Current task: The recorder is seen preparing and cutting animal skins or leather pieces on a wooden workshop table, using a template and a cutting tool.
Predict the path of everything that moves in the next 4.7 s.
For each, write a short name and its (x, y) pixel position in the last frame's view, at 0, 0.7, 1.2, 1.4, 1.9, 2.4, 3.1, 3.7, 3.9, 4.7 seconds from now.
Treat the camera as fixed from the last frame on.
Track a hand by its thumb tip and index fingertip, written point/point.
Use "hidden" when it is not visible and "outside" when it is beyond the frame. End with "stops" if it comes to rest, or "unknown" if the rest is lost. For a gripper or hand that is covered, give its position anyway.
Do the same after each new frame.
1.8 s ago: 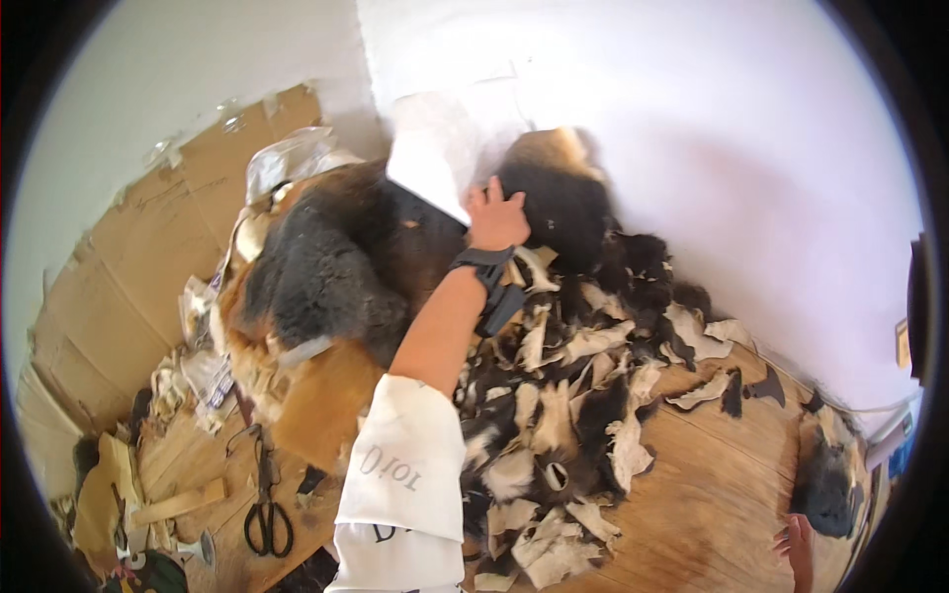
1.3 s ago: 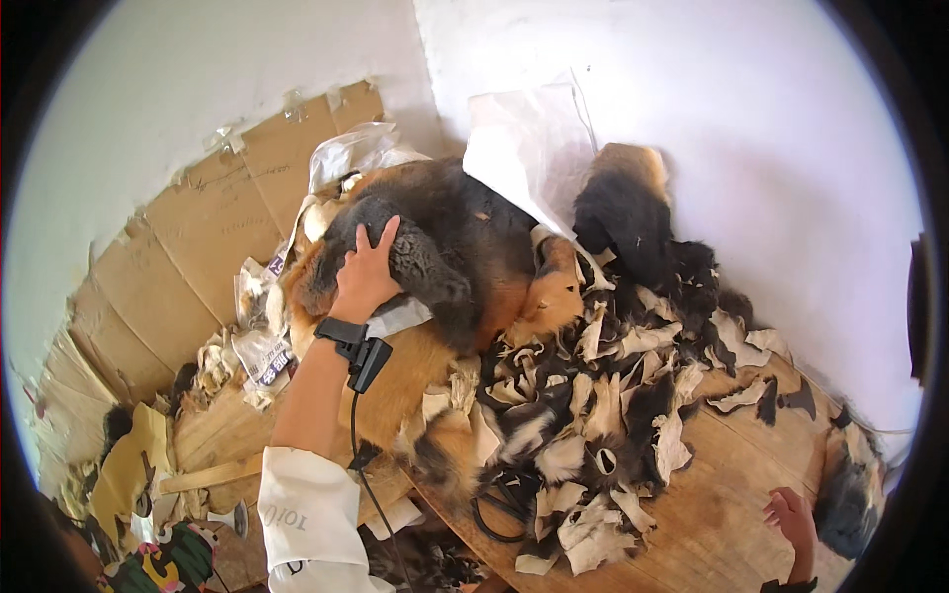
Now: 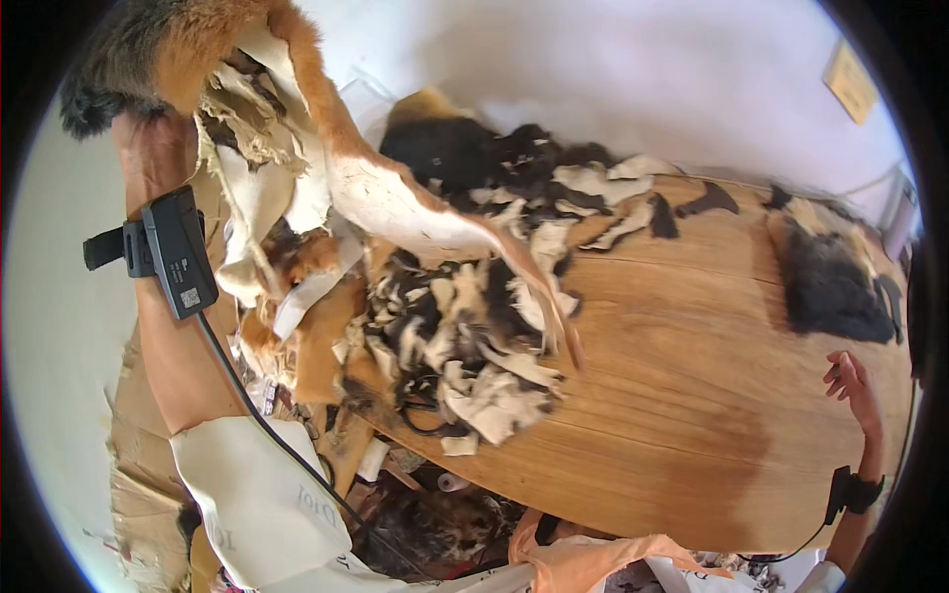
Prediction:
large black and tan fur hide with cream underside: (304, 148) (634, 266) (626, 332) (595, 347) (618, 342) stops
stack of trimmed dark fur pieces: (830, 274) (830, 274) (830, 274) (820, 276) (832, 236) (765, 247) (298, 246) (292, 249) (290, 251) (282, 254)
dark flared scraper blade: hidden (892, 295) (892, 295) (892, 295) (892, 295) (892, 295) (892, 295) (892, 295) (892, 295) (856, 238)
left hand: (139, 207)/(150, 192) (807, 228)/(797, 200) (777, 432)/(801, 422) (743, 440)/(771, 428) (795, 211)/(774, 233) (746, 224)/(737, 202) (264, 300)/(256, 280) (455, 274)/(446, 259) (563, 290)/(546, 274) (506, 343)/(508, 330)

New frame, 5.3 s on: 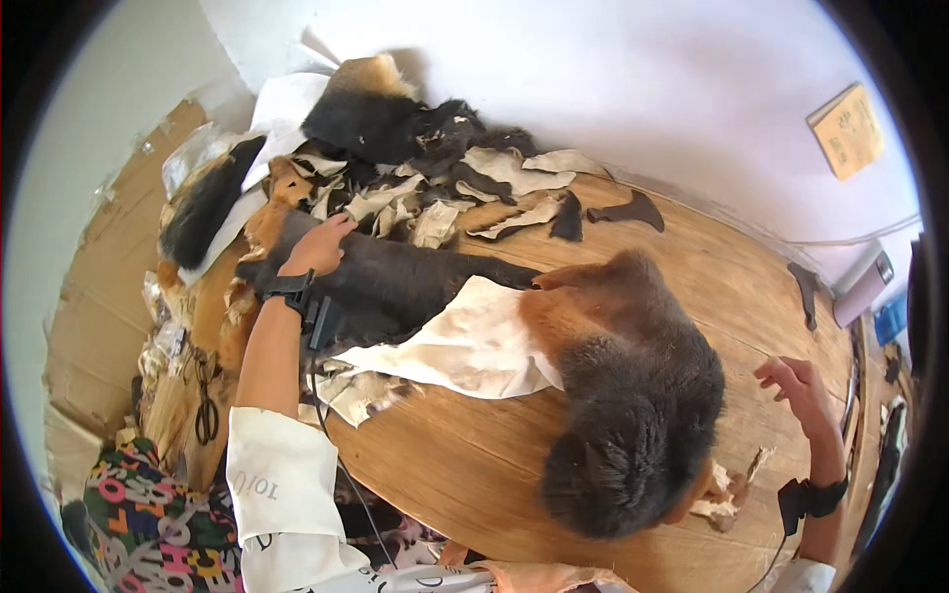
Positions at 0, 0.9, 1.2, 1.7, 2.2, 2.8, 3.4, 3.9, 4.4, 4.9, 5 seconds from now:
large black and tan fur hide with cream underside: (497, 326) (486, 218) (656, 165) (692, 279) (670, 281) (723, 276) (652, 376) (589, 388) (600, 379) (672, 400) (672, 394)
left hand: (339, 256)/(350, 225) (245, 112)/(253, 85) (410, 53)/(415, 35) (490, 200)/(512, 196) (532, 228)/(551, 208) (526, 236)/(540, 219) (459, 420)/(486, 408) (432, 503)/(404, 489) (522, 257)/(489, 251) (543, 268)/(521, 237) (533, 255)/(509, 233)
right hand: (778, 360)/(766, 371) (794, 396)/(799, 344) (871, 329)/(880, 284) (804, 345)/(804, 339) (813, 296)/(815, 287) (886, 290)/(883, 283) (826, 541)/(831, 533) (848, 515)/(857, 503) (812, 379)/(811, 373) (799, 379)/(814, 370) (810, 380)/(824, 369)

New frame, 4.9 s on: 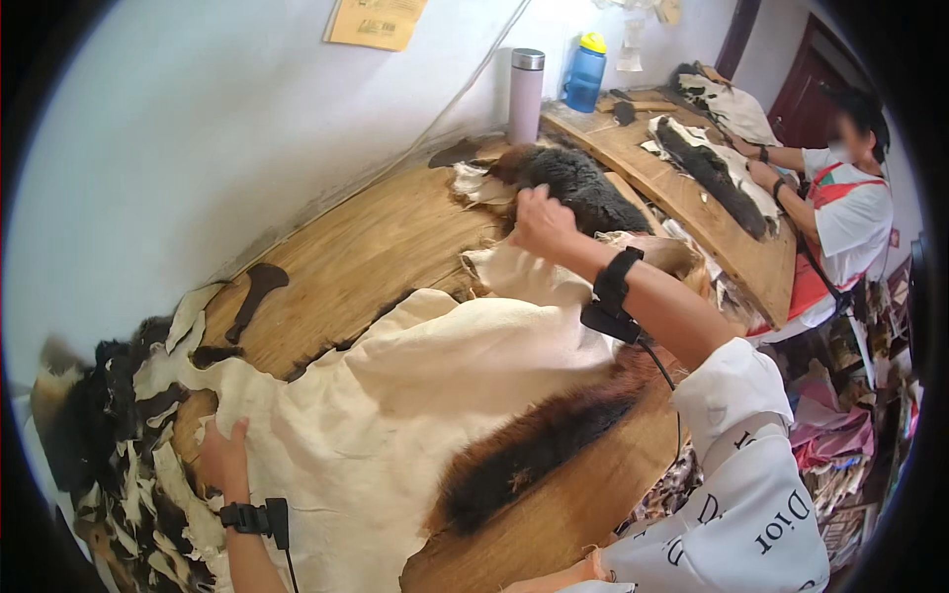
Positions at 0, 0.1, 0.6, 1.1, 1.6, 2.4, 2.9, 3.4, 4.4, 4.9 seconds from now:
large black and tan fur hide with cream underside: (430, 393) (421, 393) (296, 401) (314, 426) (372, 413) (402, 371) (381, 380) (330, 474) (367, 489) (408, 460)
left hand: (241, 425)/(211, 418) (223, 430)/(200, 429) (88, 514)/(64, 502) (322, 539)/(312, 515) (337, 548)/(322, 522) (376, 569)/(325, 517) (372, 554)/(325, 506) (354, 563)/(328, 535) outside (371, 554)/(331, 530)
right hand: (520, 239)/(527, 216) (533, 225)/(537, 201) (521, 133)/(532, 116) (561, 349)/(550, 310) (554, 352)/(538, 312) (498, 269)/(488, 236) (595, 276)/(578, 248) (621, 299)/(616, 296) (550, 537)/(508, 531) (572, 363)/(547, 328)

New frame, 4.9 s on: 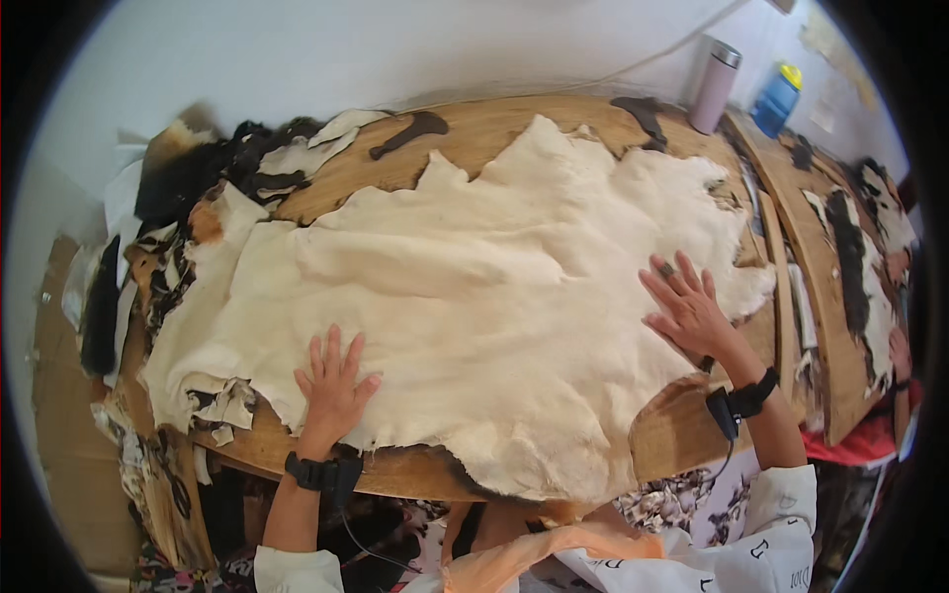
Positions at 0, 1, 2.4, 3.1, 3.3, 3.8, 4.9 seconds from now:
large black and tan fur hide with cream underside: (467, 311) (482, 388) (488, 358) (489, 347) (489, 338) (518, 358) (514, 351)
left hand: (378, 380)/(360, 341) (402, 457)/(390, 417) (609, 469)/(629, 426) (624, 489)/(635, 463) (627, 494)/(627, 456) (664, 484)/(641, 424) (664, 459)/(672, 438)
right hand: (651, 321)/(646, 277) (617, 404)/(614, 359) (527, 210)/(526, 197) (523, 165)/(532, 166) (510, 168)/(520, 166) (605, 197)/(621, 208) (616, 202)/(617, 205)

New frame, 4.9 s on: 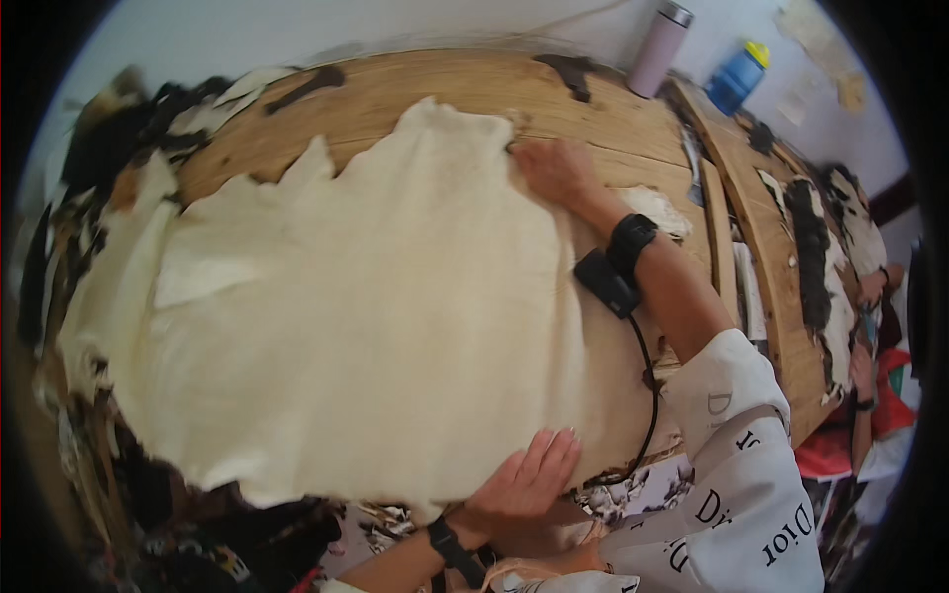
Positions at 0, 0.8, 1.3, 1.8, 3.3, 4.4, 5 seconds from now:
large black and tan fur hide with cream underside: (371, 319) (310, 323) (289, 310) (277, 337) (282, 291) (270, 295) (259, 304)
left hand: (557, 468)/(569, 442) (182, 297)/(181, 275) (206, 289)/(195, 252) (253, 464)/(263, 426) (190, 268)/(195, 234) (180, 262)/(183, 229) (185, 263)/(181, 233)
right hand: (522, 153)/(524, 159) (558, 284)/(549, 239) (518, 320)/(521, 267) (427, 437)/(415, 367) (390, 138)/(414, 133) (434, 112)/(446, 113) (293, 160)/(306, 149)

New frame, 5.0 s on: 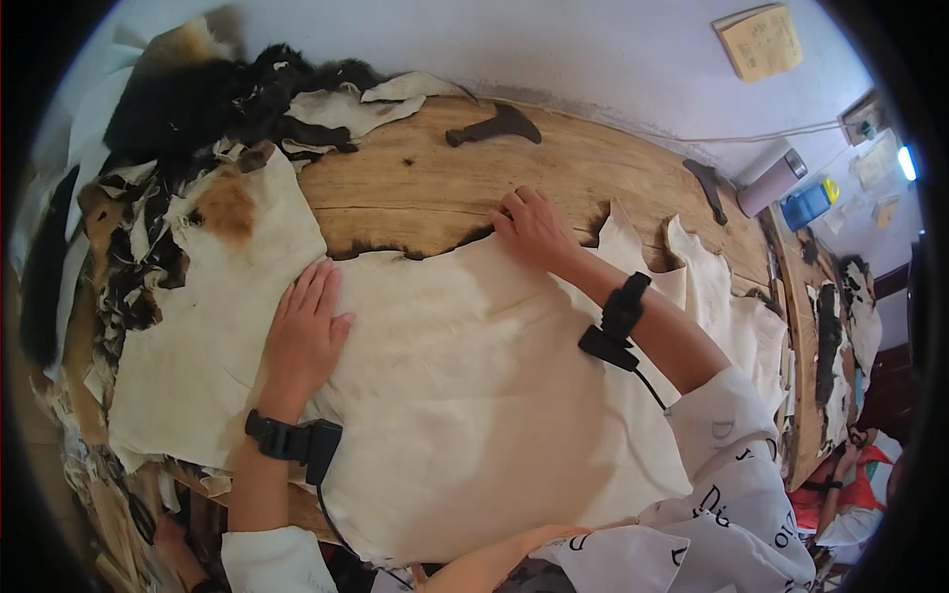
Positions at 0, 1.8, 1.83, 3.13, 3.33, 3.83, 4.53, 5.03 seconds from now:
large black and tan fur hide with cream underside: (460, 378) (423, 380) (425, 379) (515, 369) (502, 365) (506, 356) (509, 297) (523, 310)
left hand: (342, 314)/(333, 271) (316, 374)/(296, 317) (314, 376)/(295, 318) (348, 301)/(348, 263) (360, 297)/(346, 258) (363, 268)/(348, 232) (357, 205)/(346, 180) (436, 149)/(434, 145)
right hand: (494, 218)/(500, 205) (381, 252)/(395, 235) (380, 254)/(394, 239) (688, 338)/(696, 309) (682, 331)/(689, 304) (680, 293)/(685, 267) (660, 210)/(659, 188) (657, 210)/(658, 189)

